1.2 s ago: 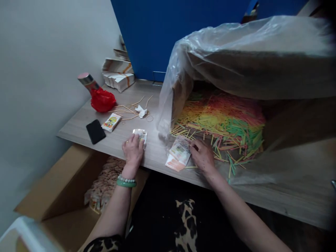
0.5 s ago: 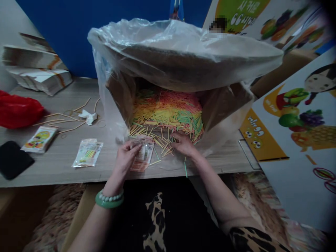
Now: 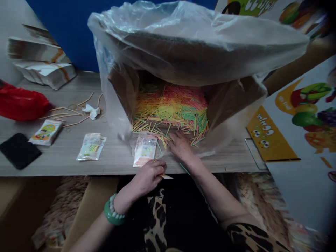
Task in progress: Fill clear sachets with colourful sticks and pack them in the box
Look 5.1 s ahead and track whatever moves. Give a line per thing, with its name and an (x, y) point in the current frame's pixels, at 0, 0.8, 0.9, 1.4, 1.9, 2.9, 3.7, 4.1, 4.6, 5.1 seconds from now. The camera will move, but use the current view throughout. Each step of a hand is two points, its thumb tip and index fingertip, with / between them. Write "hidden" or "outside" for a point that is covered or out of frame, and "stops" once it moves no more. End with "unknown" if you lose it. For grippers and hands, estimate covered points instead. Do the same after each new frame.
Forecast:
clear sachet with printed card: (164, 175) (167, 169) (166, 173) (158, 171) (156, 174) (166, 163) (169, 141) (171, 140) (153, 142) (158, 151)
left hand: (158, 174)/(163, 179) (163, 168)/(163, 170) (163, 171)/(164, 171) (153, 171)/(157, 172) (151, 173)/(156, 171) (160, 162)/(164, 166) (167, 142)/(171, 144) (167, 142)/(173, 139) (156, 138)/(152, 135) (163, 145)/(162, 143)
right hand: (170, 141)/(166, 137) (188, 173)/(183, 175) (185, 167)/(179, 167) (154, 159)/(153, 160) (168, 140)/(167, 138) (175, 132)/(173, 130) unknown

